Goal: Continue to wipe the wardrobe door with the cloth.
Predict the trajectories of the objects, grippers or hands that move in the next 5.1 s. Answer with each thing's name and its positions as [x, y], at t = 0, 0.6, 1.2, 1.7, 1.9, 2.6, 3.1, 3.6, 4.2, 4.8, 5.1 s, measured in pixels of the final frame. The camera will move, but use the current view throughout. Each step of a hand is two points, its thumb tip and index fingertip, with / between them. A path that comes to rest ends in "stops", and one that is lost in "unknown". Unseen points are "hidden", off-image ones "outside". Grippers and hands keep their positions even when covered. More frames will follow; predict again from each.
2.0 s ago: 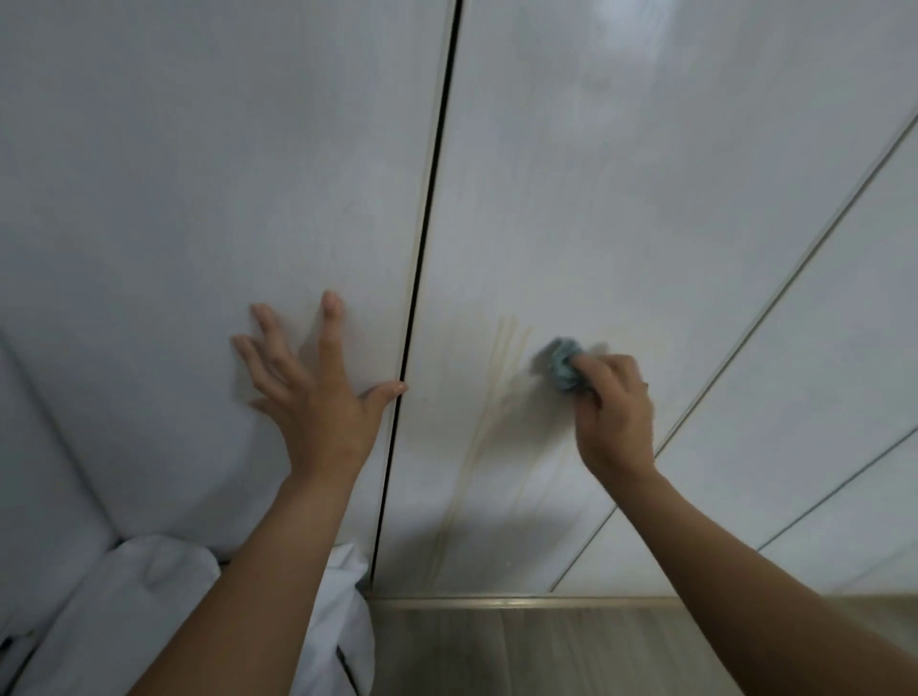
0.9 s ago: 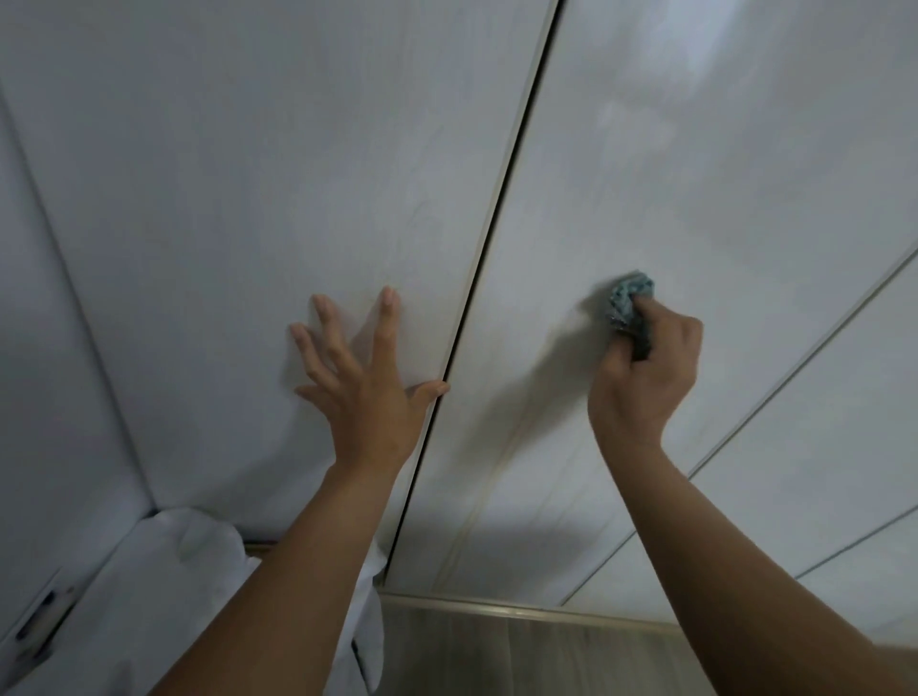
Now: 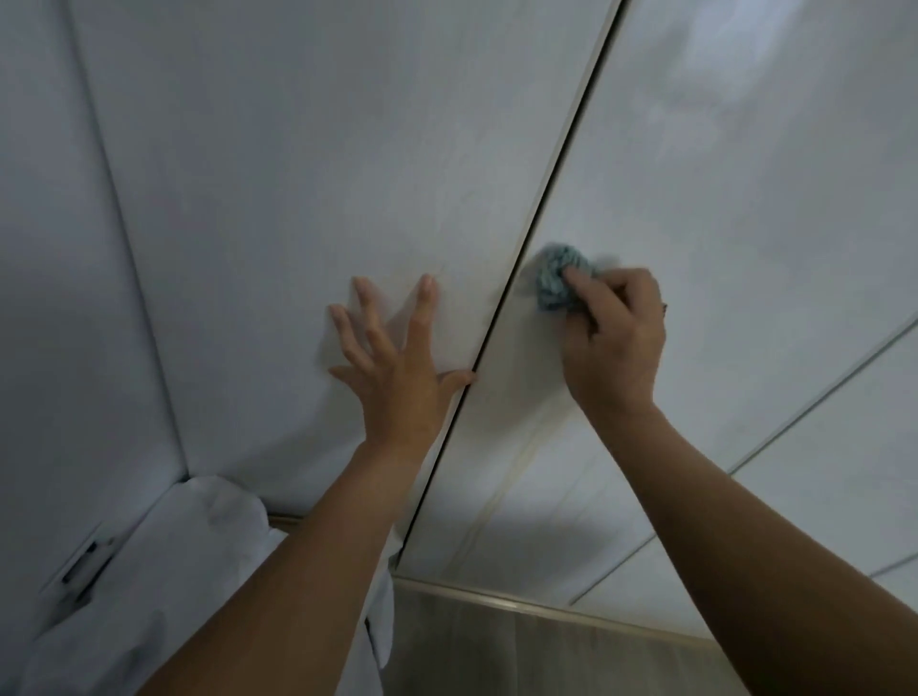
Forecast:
blue-gray cleaning cloth: [565, 278] [554, 327] [579, 357] [605, 376] [583, 423] [716, 376] [695, 421] [730, 412] [676, 503] [689, 496] [631, 513]
left hand: [478, 379]/[422, 282] [461, 378]/[426, 281] [487, 377]/[424, 283] [485, 374]/[423, 282] [484, 374]/[424, 282] [485, 404]/[429, 316] [483, 400]/[426, 315] [469, 402]/[429, 316] [474, 399]/[425, 317] [480, 398]/[424, 315] [485, 398]/[423, 316]
right hand: [582, 302]/[568, 279] [562, 329]/[549, 316] [576, 355]/[558, 346] [599, 376]/[588, 366] [583, 424]/[569, 414] [727, 388]/[714, 372] [705, 436]/[694, 421] [746, 435]/[734, 413] [696, 526]/[679, 497] [687, 517]/[694, 495] [630, 531]/[634, 515]

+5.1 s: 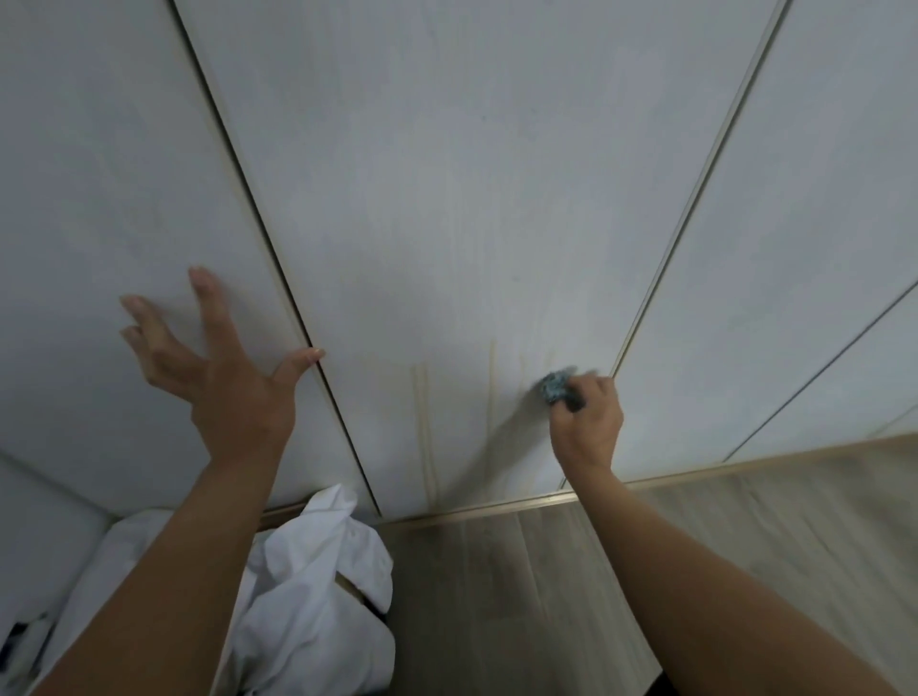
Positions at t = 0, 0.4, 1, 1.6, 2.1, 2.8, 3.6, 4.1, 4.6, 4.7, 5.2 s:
blue-gray cleaning cloth: [561, 389] [549, 353] [513, 394] [488, 367] [449, 395] [432, 363] [372, 349] [365, 394] [398, 380] [418, 419] [474, 439]
left hand: [327, 337]/[203, 273] [328, 338]/[199, 275] [326, 338]/[198, 272] [326, 336]/[200, 267] [327, 336]/[200, 268] [322, 343]/[195, 272] [321, 342]/[199, 271] [323, 345]/[199, 280] [335, 373]/[218, 291] stops
right hand: [565, 407]/[564, 389] [552, 366]/[558, 349] [521, 403]/[516, 389] [501, 383]/[493, 365] [463, 402]/[456, 392] [450, 374]/[441, 359] [390, 356]/[382, 346] [378, 395]/[369, 392] [402, 378]/[390, 377] [419, 422]/[404, 425] [486, 446]/[480, 433]

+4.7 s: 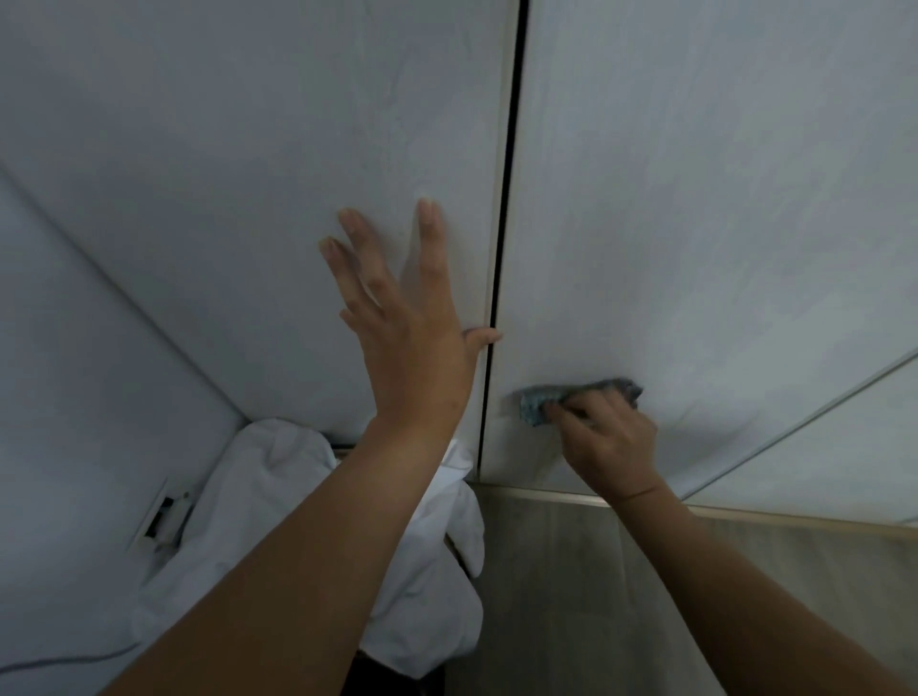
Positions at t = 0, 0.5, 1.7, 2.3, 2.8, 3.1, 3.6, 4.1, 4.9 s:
blue-gray cleaning cloth: [571, 397] [621, 431] [744, 438] [674, 483] [638, 509] [672, 500] [633, 481] [614, 485] [580, 444]
left hand: [514, 329]/[419, 208] [513, 331]/[413, 212] [512, 386]/[419, 281] unknown
right hand: [570, 400]/[554, 401] [633, 443]/[631, 427] [757, 443]/[776, 439] [676, 492]/[687, 483] [653, 505]/[654, 498] [674, 501]/[697, 494] [645, 485]/[659, 476] [620, 486]/[638, 482] [581, 451]/[600, 453]

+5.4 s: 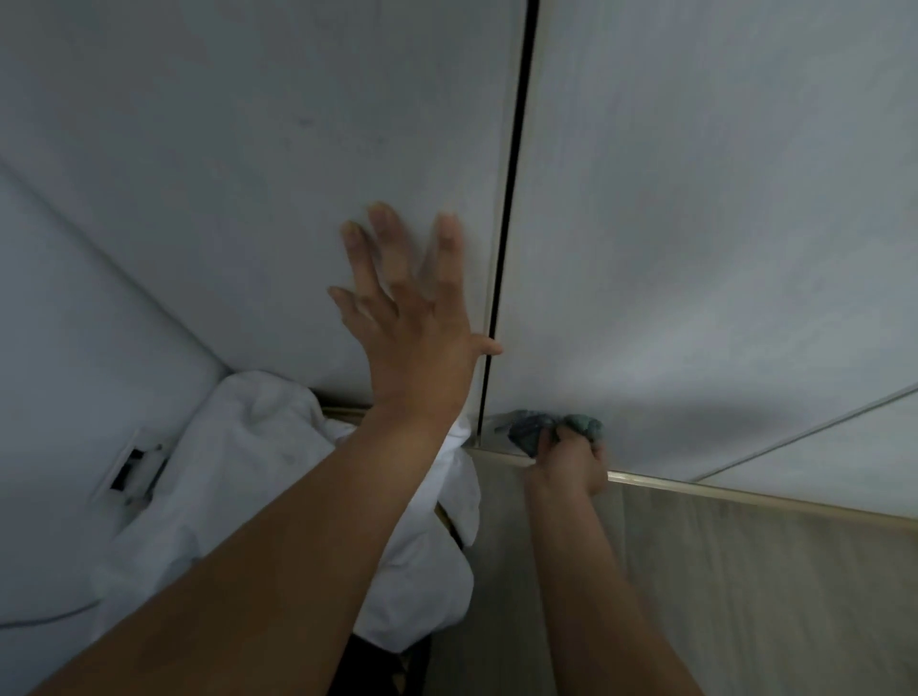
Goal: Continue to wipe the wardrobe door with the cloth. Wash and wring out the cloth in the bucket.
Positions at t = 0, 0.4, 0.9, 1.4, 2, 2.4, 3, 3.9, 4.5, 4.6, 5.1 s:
blue-gray cleaning cloth: [552, 429] [554, 440] [556, 472] [558, 459] [507, 413] [611, 494] [613, 492] outside outside outside hidden
left hand: [521, 353]/[424, 209] [524, 349]/[431, 206] [519, 350]/[419, 207] [520, 353]/[417, 204] [521, 352]/[431, 212] [503, 353]/[415, 239] [507, 370]/[418, 257] [685, 432]/[625, 386] outside outside unknown
right hand: [556, 434]/[572, 425] [564, 433]/[578, 426] [555, 469]/[551, 466] [565, 451]/[567, 448] [504, 413]/[521, 404] [618, 497]/[615, 495] [617, 505]/[628, 503] outside outside outside unknown

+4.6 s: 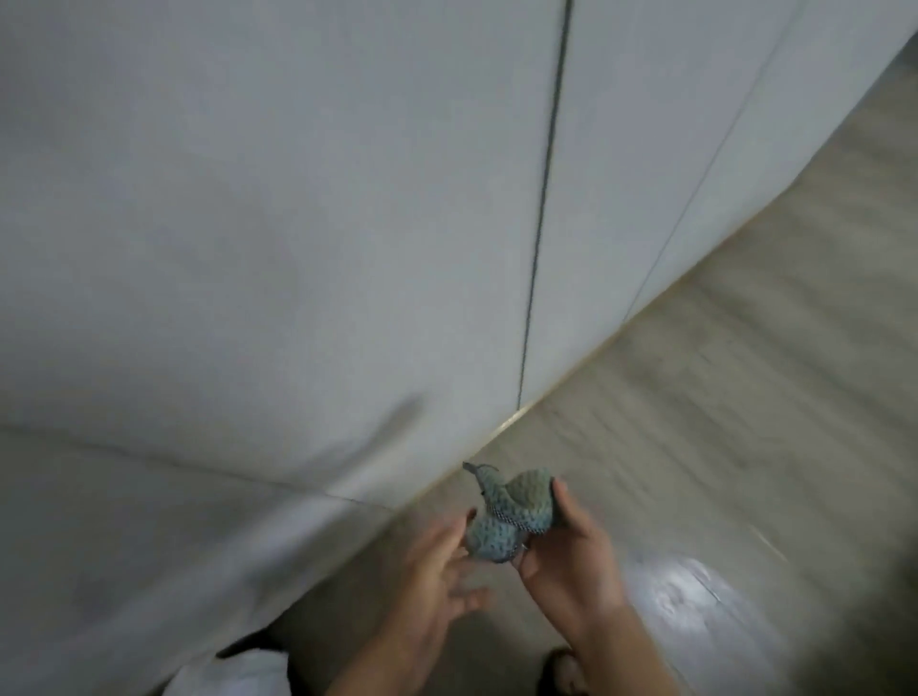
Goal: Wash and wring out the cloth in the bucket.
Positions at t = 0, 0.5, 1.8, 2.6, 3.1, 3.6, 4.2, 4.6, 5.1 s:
blue-gray cleaning cloth: [509, 511] hidden outside outside outside outside outside outside outside

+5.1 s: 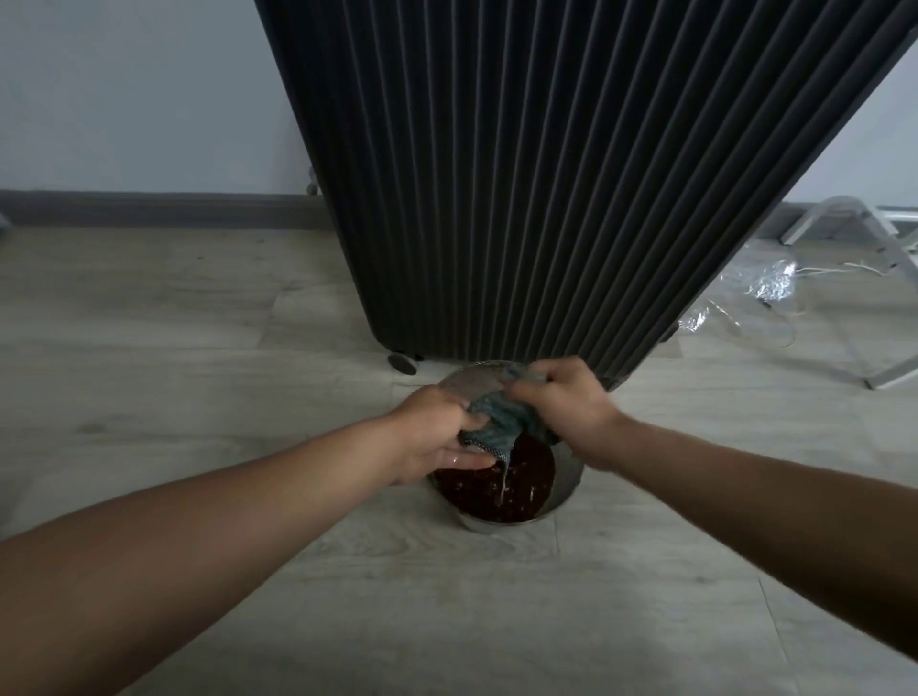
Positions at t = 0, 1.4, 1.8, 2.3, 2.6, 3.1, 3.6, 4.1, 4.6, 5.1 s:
blue-gray cleaning cloth: [508, 418] [509, 431] [514, 422] [514, 388] [510, 385] [491, 416] [497, 426] [507, 450] [490, 424] [506, 369]
left hand: [488, 423]/[494, 412] [458, 403]/[465, 394] [494, 436]/[510, 414] [444, 404]/[470, 414] [474, 438]/[472, 417] [482, 414]/[501, 406] [476, 396]/[482, 386] [497, 421]/[499, 407] [470, 396]/[459, 346] [487, 378]/[504, 396]
right hand: [503, 390]/[508, 400] [520, 382]/[483, 411] [488, 374]/[472, 382] [496, 379]/[500, 414] [499, 387]/[498, 403] [507, 391]/[486, 384] [524, 425]/[528, 409] [510, 391]/[507, 405] [483, 430]/[472, 423] [492, 390]/[490, 358]

